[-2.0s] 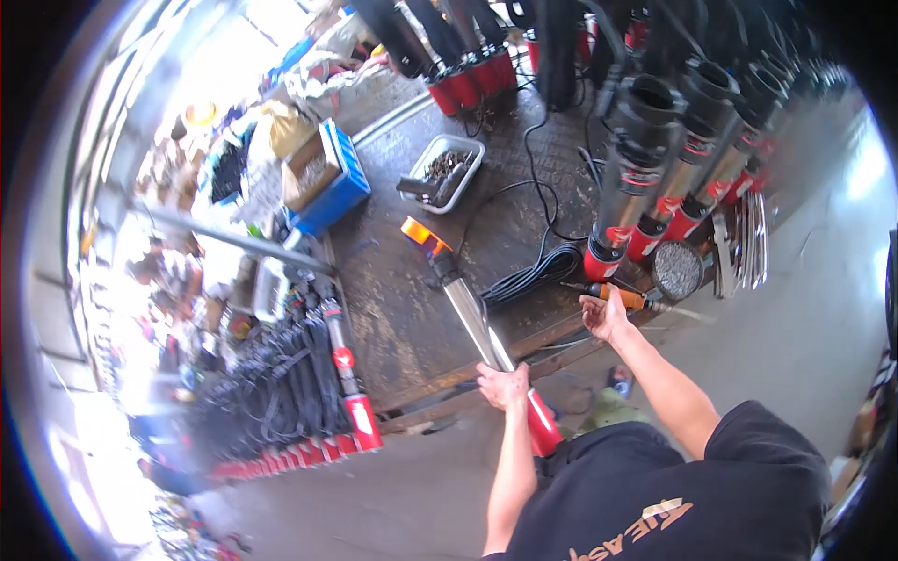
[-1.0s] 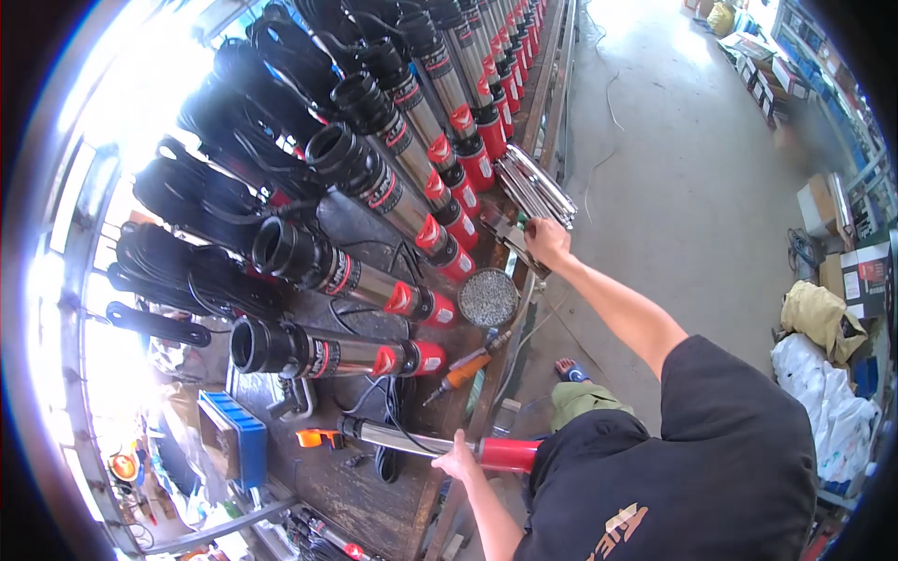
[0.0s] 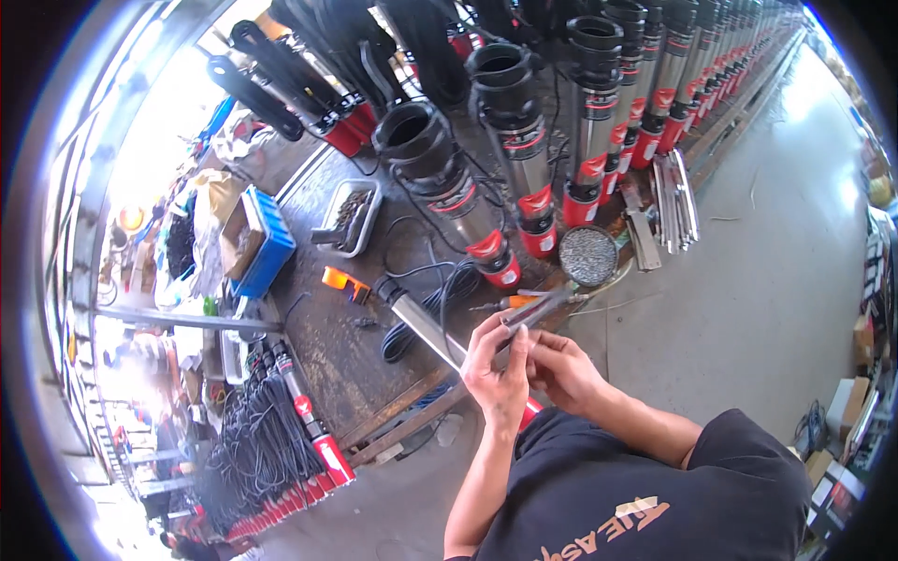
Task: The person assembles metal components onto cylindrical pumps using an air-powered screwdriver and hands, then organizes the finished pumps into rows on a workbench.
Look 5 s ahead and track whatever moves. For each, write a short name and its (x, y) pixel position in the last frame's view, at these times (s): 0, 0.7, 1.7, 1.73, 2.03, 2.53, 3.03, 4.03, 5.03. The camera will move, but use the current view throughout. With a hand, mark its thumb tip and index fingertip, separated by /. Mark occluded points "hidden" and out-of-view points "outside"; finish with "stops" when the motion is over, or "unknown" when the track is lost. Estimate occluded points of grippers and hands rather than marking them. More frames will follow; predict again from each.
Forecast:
steel pump with red base: (446, 345) (446, 345) (446, 345) (446, 345) (446, 345) (446, 345) (463, 346) (473, 342) (478, 352)
long metal cable guard: (533, 314) (491, 322) (556, 347) (548, 341) (482, 327) (369, 217) (398, 240) (466, 302) (452, 337)
left hand: (522, 337)/(505, 322) (491, 327)/(484, 326) (411, 234)/(415, 240) (414, 229)/(423, 234) (427, 234)/(422, 232) (339, 221)/(346, 226) (386, 271)/(387, 269) (391, 257)/(400, 263) (435, 311)/(418, 320)
right hand: (531, 342)/(525, 350) (498, 344)/(500, 320) (552, 367)/(570, 368) (540, 360)/(559, 361) (473, 352)/(480, 349) (349, 220)/(337, 209) (373, 250)/(375, 245) (440, 287)/(450, 284) (460, 338)/(456, 314)

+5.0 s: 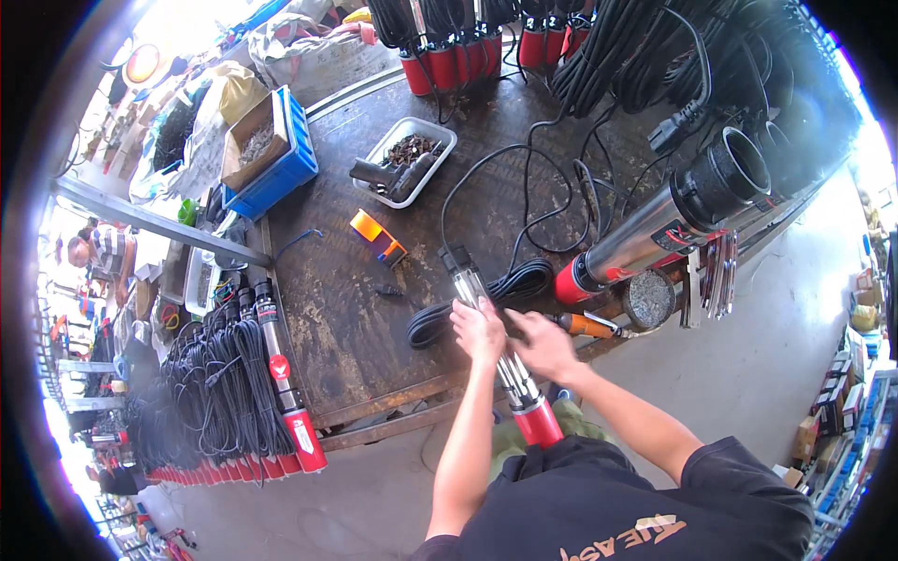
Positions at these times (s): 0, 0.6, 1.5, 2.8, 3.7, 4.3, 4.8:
orange air screwdriver: (586, 325) (586, 325) hidden (587, 320) (506, 300) (503, 246) (501, 244)
left hand: (484, 300)/(455, 302) (481, 297)/(451, 295) (500, 293)/(455, 282) stops
right hand: (512, 340)/(512, 312) (646, 306)/(649, 301) (460, 274)/(460, 270) (582, 306)/(567, 318) (480, 278)/(489, 236) (483, 237)/(487, 223) (480, 238)/(484, 225)

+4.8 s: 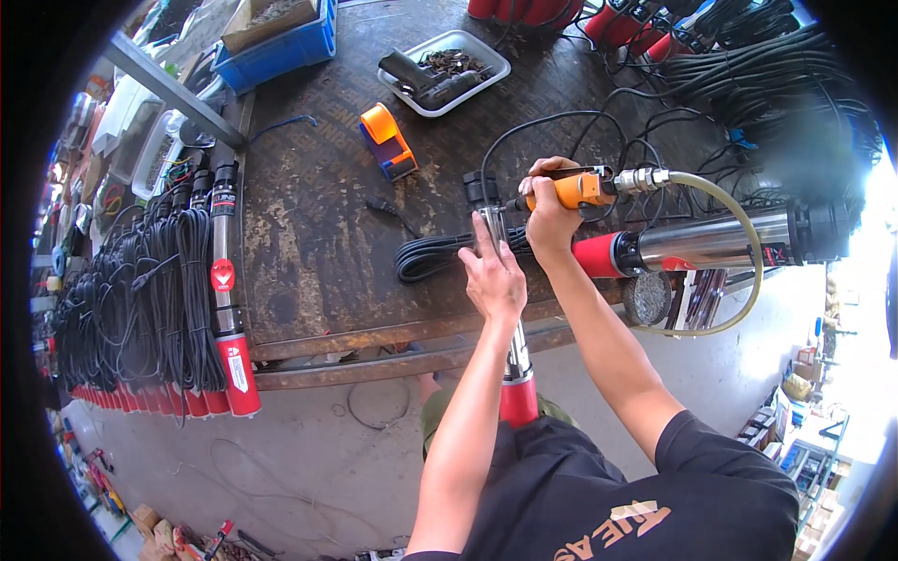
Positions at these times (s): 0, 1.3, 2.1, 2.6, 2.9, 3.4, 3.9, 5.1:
orange air screwdriver: (572, 191) (565, 185) (575, 192) (572, 187) (568, 178) (573, 184) (570, 183) (696, 442)
left hand: (502, 246)/(473, 216) (503, 246)/(471, 216) (515, 245)/(485, 214) (517, 245)/(490, 212) (521, 244)/(475, 230) (521, 244)/(475, 232) (519, 240)/(477, 230) (646, 282)/(646, 279)
right hand: (533, 177)/(545, 164) (522, 176)/(531, 165) (533, 181)/(539, 163) (529, 178)/(535, 161) (524, 175)/(532, 158) (531, 176)/(543, 161) (528, 182)/(537, 168) (692, 419)/(699, 414)

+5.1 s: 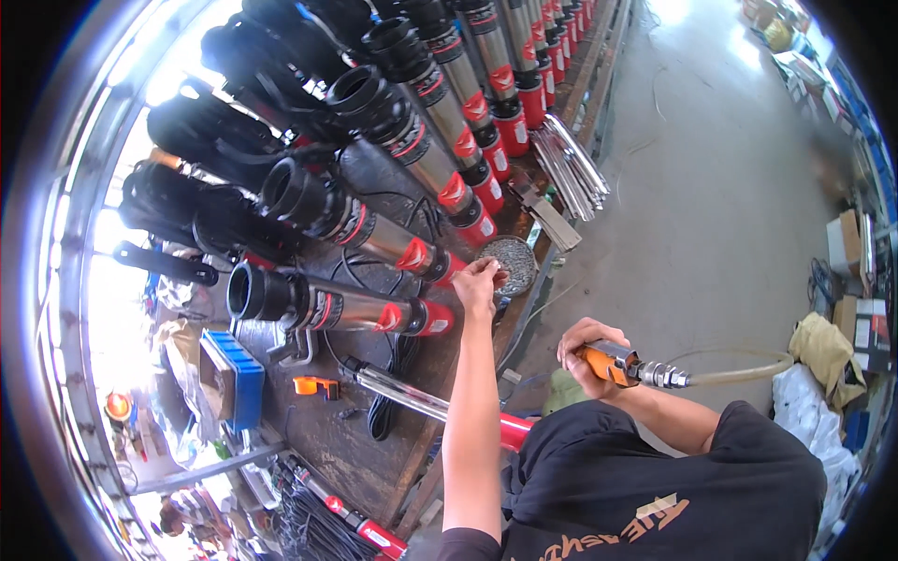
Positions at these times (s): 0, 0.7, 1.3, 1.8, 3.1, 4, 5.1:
orange air screwdriver: (608, 365) (541, 383) (494, 407) (482, 420) (490, 387) (558, 357) (511, 386)
left hand: (493, 261)/(492, 259) (451, 388)/(468, 384) (455, 425)/(468, 417) (466, 412)/(474, 404) (470, 392)/(467, 401) (473, 335)/(469, 336) (468, 408)/(477, 405)
right hand: (570, 358)/(569, 349) (505, 389)/(500, 374) (471, 413)/(462, 398) (462, 424)/(455, 421) (467, 392)/(457, 382) (530, 361)/(524, 345) (486, 394)/(481, 380)

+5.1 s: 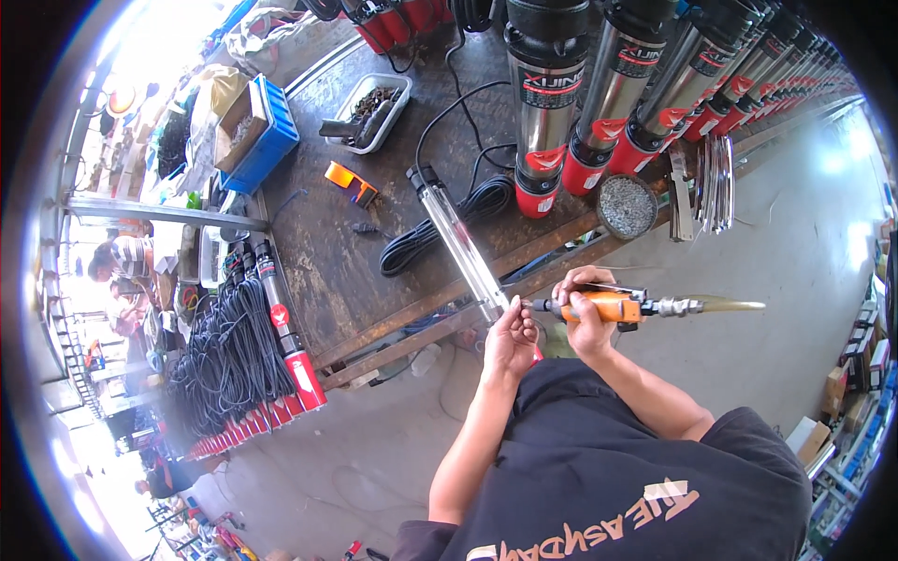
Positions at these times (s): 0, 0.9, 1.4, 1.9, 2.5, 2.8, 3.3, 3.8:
steel pump with red base: (473, 266) (474, 266) (474, 272) (475, 271) (472, 262) (409, 293) (332, 293) (318, 302)
orange air screwdriver: (605, 307) (561, 286) (552, 282) (577, 266) (571, 246) hidden hidden hidden
long metal cable guard: (462, 245) (462, 245) (462, 245) (462, 245) (453, 242) (382, 277) (302, 275) hidden
coiled black power cable: (442, 227) (442, 227) (442, 227) (442, 227) (442, 227) (449, 225) (380, 235) (264, 248)
left hand: (512, 300)/(523, 303) (495, 299)/(500, 300) (496, 308)/(501, 321) (491, 304)/(486, 318) (502, 299)/(462, 296) (440, 326)/(397, 324) (341, 316)/(312, 311) (326, 325)/(307, 317)
right hand: (572, 298)/(580, 281) (535, 281)/(540, 268) (519, 280)/(525, 272) (559, 250)/(554, 242) (517, 219)/(509, 234) (485, 234)/(448, 204) (412, 231)/(398, 216) (267, 246)/(272, 233)

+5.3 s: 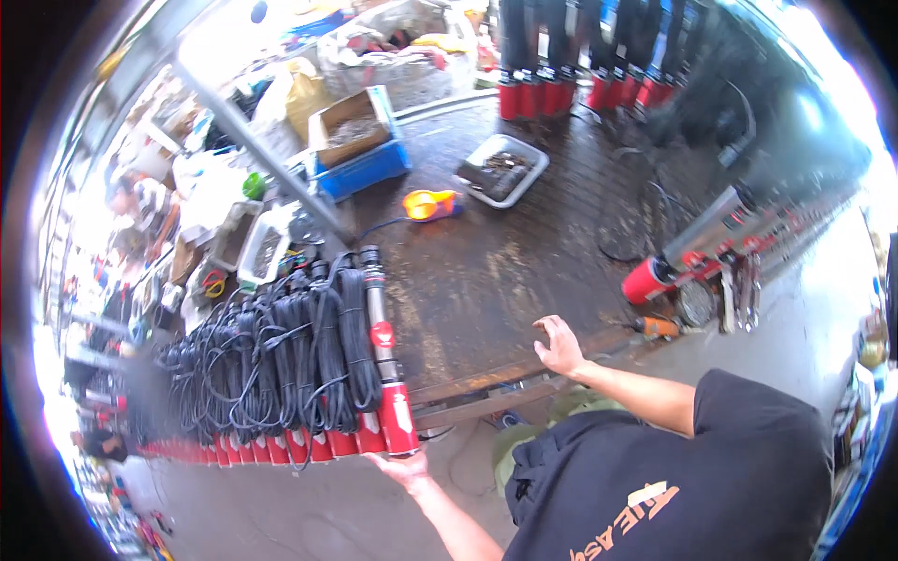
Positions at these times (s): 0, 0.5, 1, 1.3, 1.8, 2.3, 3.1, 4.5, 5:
steel pump with red base: (695, 245) (695, 245) (636, 269) (626, 319) (626, 379) (610, 392) (572, 403) (660, 400) (664, 401)
coiled black power cable: hidden (748, 113) (748, 113) (748, 113) (745, 47) (564, 282) (559, 290) (623, 284) (623, 284)
left hand: (360, 457)/(372, 436) (724, 206)/(700, 168) (671, 216)/(664, 202) (727, 303)/(725, 281) (712, 476)/(723, 441) (699, 478)/(690, 453) (632, 516)/(604, 488) (761, 475)/(770, 451) (768, 480)/(780, 450)
right hand: (537, 343)/(537, 324) (624, 332)/(618, 320) (653, 327)/(658, 312) (631, 279)/(640, 256) (712, 76)/(734, 64) (642, 320)/(641, 324) (575, 295)/(576, 273) (612, 371)/(602, 394) (714, 295)/(724, 299)

